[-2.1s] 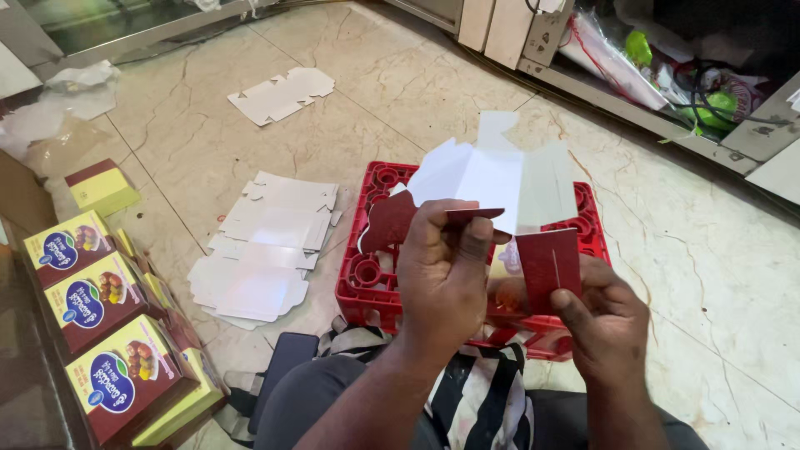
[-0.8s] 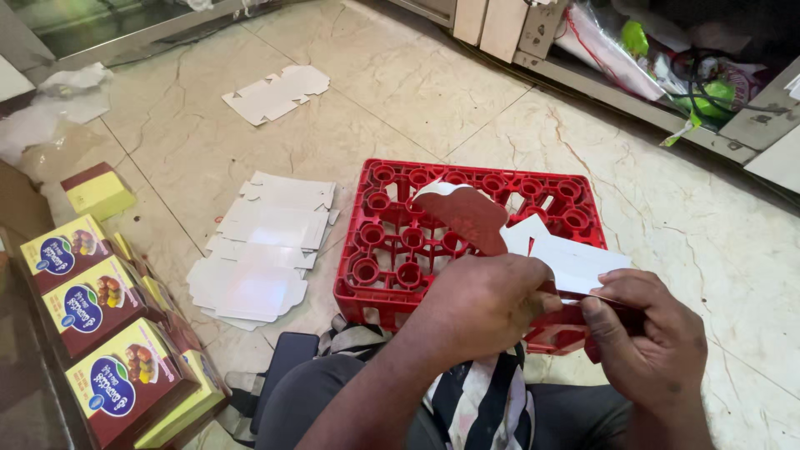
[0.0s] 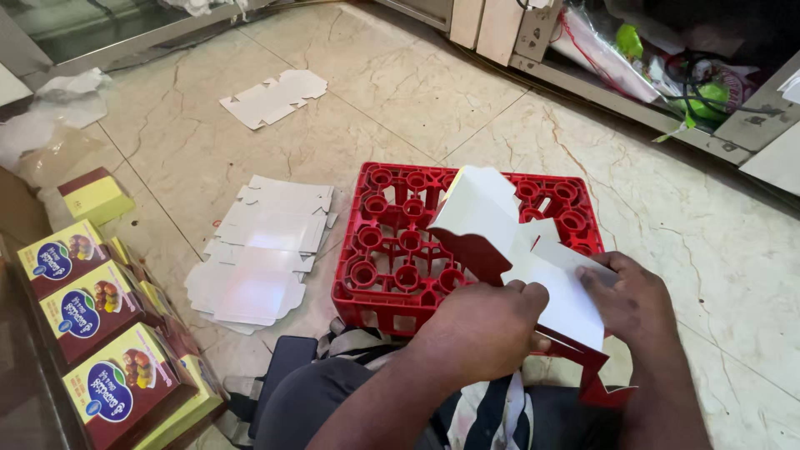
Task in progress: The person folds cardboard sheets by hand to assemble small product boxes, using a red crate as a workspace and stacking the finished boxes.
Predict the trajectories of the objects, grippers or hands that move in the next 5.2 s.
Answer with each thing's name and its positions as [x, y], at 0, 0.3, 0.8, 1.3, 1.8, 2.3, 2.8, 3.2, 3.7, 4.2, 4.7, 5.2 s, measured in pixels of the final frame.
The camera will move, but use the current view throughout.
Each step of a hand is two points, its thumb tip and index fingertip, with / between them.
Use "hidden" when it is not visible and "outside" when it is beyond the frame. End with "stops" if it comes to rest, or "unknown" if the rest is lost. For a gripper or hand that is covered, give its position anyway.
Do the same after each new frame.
yellow and maroon cardboard box: [538, 269] [535, 256] [513, 309] [521, 334] [530, 346] [529, 352] [498, 263] [519, 170] [617, 203] [623, 197] [630, 193] [620, 197]
left hand: [544, 347]/[526, 314] [569, 360]/[564, 251] [505, 266]/[502, 218] [520, 254]/[513, 250] [547, 288]/[548, 282] [550, 289]/[545, 281] [592, 326]/[579, 307] [591, 305]/[553, 236] [570, 311]/[605, 282] [584, 305]/[595, 248] [540, 254]/[534, 237] [537, 253]/[523, 222]
right hand: [581, 274]/[592, 268] [600, 262]/[608, 249] [594, 283]/[592, 264] [603, 287]/[600, 273] [602, 297]/[592, 282] [590, 295]/[586, 280] [599, 278]/[606, 267] [596, 296]/[593, 263] [599, 283]/[614, 226] [628, 277]/[640, 235] [654, 263]/[642, 233] [620, 263]/[627, 228]

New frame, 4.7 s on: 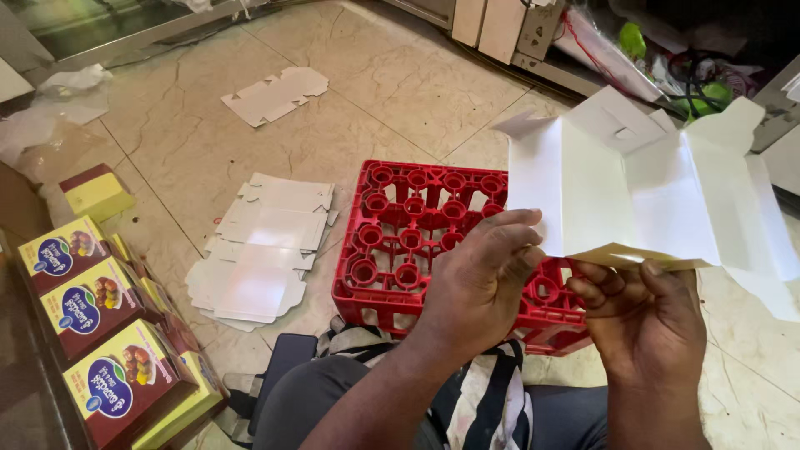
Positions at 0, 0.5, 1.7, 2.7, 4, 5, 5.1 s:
yellow and maroon cardboard box: [631, 194] [622, 198] [622, 208] [620, 199] [608, 242] [521, 185] [523, 181]
left hand: [540, 255]/[535, 237] [538, 254]/[524, 222] [543, 299]/[549, 261] [552, 301]/[544, 290] [565, 294]/[518, 218] [501, 228]/[471, 195] [514, 232]/[480, 204]
right hand: [656, 264]/[644, 235] [621, 264]/[629, 229] [589, 286]/[641, 246] [583, 289]/[645, 238] [714, 276]/[727, 240] [553, 285]/[559, 274] [549, 278]/[557, 269]

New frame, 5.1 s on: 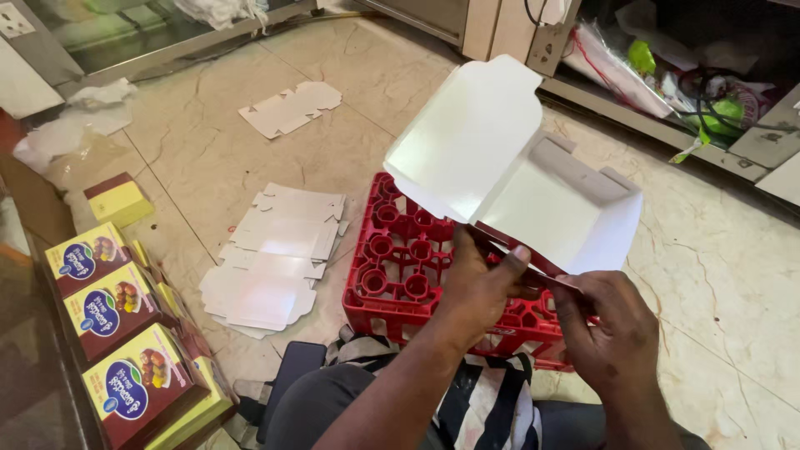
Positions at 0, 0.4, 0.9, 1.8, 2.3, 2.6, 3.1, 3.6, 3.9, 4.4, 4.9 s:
yellow and maroon cardboard box: [531, 194] [503, 201] [449, 236] [472, 244] [474, 245] [489, 254] [512, 254] [508, 252] [496, 253] [524, 259] [514, 280]
left hand: [523, 245]/[489, 216] [508, 268]/[476, 234] [461, 286]/[439, 274] [487, 300]/[456, 265] [465, 281]/[436, 262] [498, 303]/[457, 266] [507, 313]/[493, 270] [497, 311]/[496, 279] [489, 294]/[476, 291] [533, 345]/[534, 315] [459, 293]/[447, 252]
right hand: [558, 290]/[566, 281] [536, 291]/[547, 281] [494, 330]/[492, 312] [486, 320]/[504, 290] [511, 303]/[548, 271] [518, 297]/[543, 293] [527, 301]/[562, 275] [516, 311]/[556, 271] [500, 326]/[535, 288] [552, 313]/[536, 276] [509, 331]/[538, 278]

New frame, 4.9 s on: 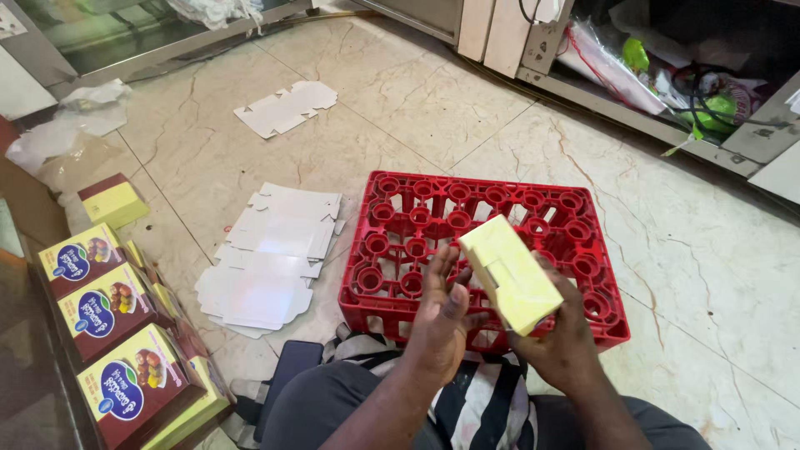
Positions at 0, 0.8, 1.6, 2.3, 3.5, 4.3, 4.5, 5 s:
yellow and maroon cardboard box: [510, 275] [488, 295] [493, 299] [517, 309] [489, 272] [282, 212] [198, 225] [115, 209]
left hand: [456, 288]/[444, 248] [480, 301]/[454, 245] [482, 291]/[459, 244] [504, 308]/[479, 253] [468, 276]/[469, 271] [296, 247]/[262, 245] [201, 244]/[177, 254] [290, 247]/[263, 240]
right hand: [506, 325]/[534, 273] [485, 339]/[526, 285] [475, 339]/[531, 287] [561, 307]/[578, 268] [516, 307]/[523, 275] [480, 312]/[498, 275] [494, 324]/[510, 290] [483, 319]/[497, 299]

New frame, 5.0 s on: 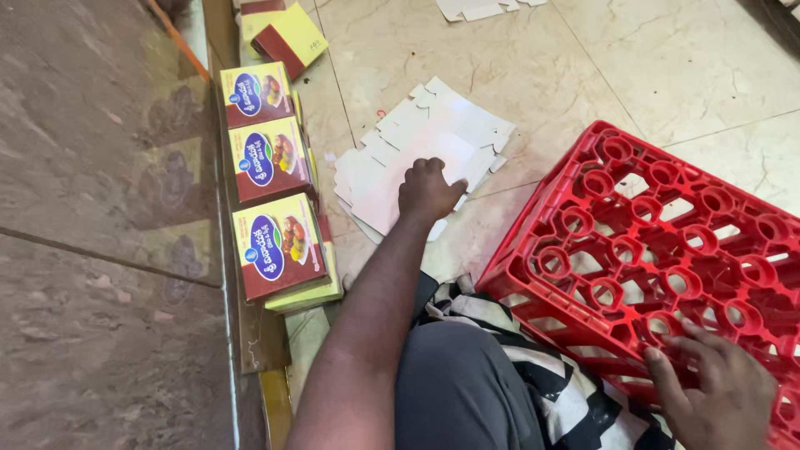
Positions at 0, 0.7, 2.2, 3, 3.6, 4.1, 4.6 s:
flat white and maroon cardboard sheet: [422, 153] [412, 185] [773, 341] [765, 349] [765, 350] [759, 348] [743, 317]
left hand: [462, 187]/[436, 169] [405, 244]/[403, 243] [638, 356]/[649, 349] [631, 308]/[639, 297] [648, 312]/[663, 277] [625, 306]/[621, 254] [614, 305]/[616, 255]
right hand: [651, 356]/[678, 344] [614, 338]/[634, 324] [657, 381]/[670, 362] [664, 346]/[687, 333] [601, 380]/[654, 317] [607, 376]/[652, 320] [575, 359]/[632, 298]

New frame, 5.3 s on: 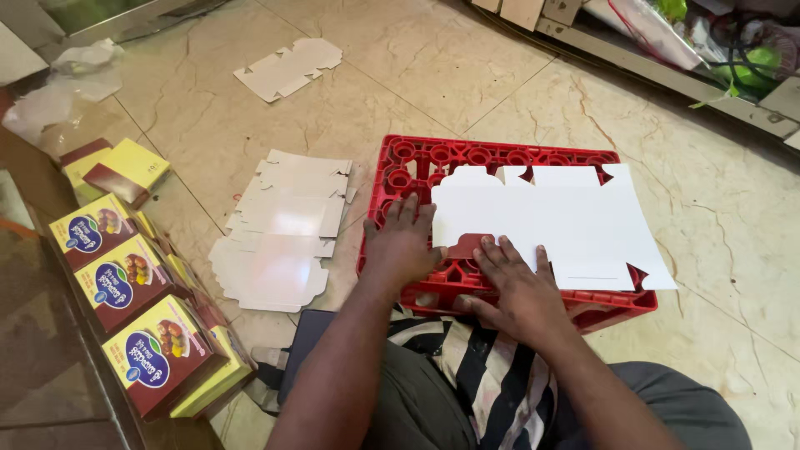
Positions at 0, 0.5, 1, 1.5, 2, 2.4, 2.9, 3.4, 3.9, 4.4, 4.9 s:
flat white and maroon cardboard sheet: [548, 225] [546, 228] [550, 235] [546, 236] [537, 232] [538, 230] [537, 227] [508, 225] [503, 221] stops
left hand: [441, 252]/[429, 204] [498, 289]/[481, 238] [485, 293]/[477, 245] [495, 287]/[477, 245] [492, 293]/[487, 249] [454, 279]/[446, 249] [489, 290]/[461, 233] [502, 301]/[489, 246] [501, 315]/[488, 249] [499, 317]/[488, 246] [494, 299]/[487, 252]
right hand: [468, 306]/[480, 248] [487, 312]/[488, 248] [529, 280]/[524, 262] [512, 273]/[518, 252] [501, 295]/[506, 249] [523, 291]/[527, 254] [514, 291]/[522, 249] [528, 292]/[518, 249] [545, 259]/[543, 249] [509, 279]/[521, 241] [525, 286]/[528, 249]

